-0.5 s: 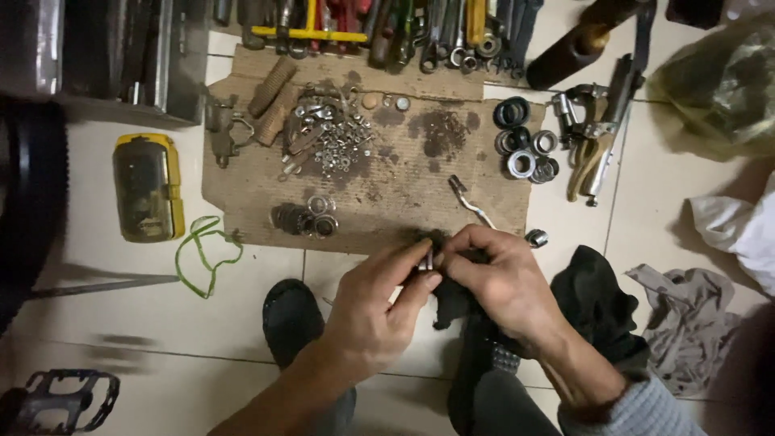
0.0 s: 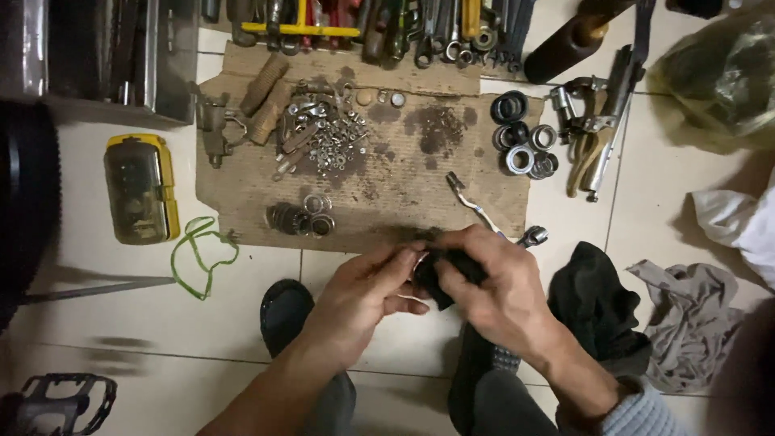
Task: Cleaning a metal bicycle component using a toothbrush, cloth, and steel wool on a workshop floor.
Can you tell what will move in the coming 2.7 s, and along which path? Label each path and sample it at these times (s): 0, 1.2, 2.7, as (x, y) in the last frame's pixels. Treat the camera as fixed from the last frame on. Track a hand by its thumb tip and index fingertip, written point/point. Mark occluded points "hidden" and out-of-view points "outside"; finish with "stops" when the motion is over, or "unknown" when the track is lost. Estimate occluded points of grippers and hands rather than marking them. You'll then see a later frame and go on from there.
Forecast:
shiny metal bearing ring: (420, 264) (410, 243) (417, 268)
small black cleaning cloth: (446, 274) (468, 268) (444, 253)
left hand: (408, 254)/(426, 248) (390, 235)/(416, 230) (404, 256)/(424, 251)
right hand: (442, 265)/(431, 243) (450, 255)/(454, 237) (443, 235)/(436, 224)

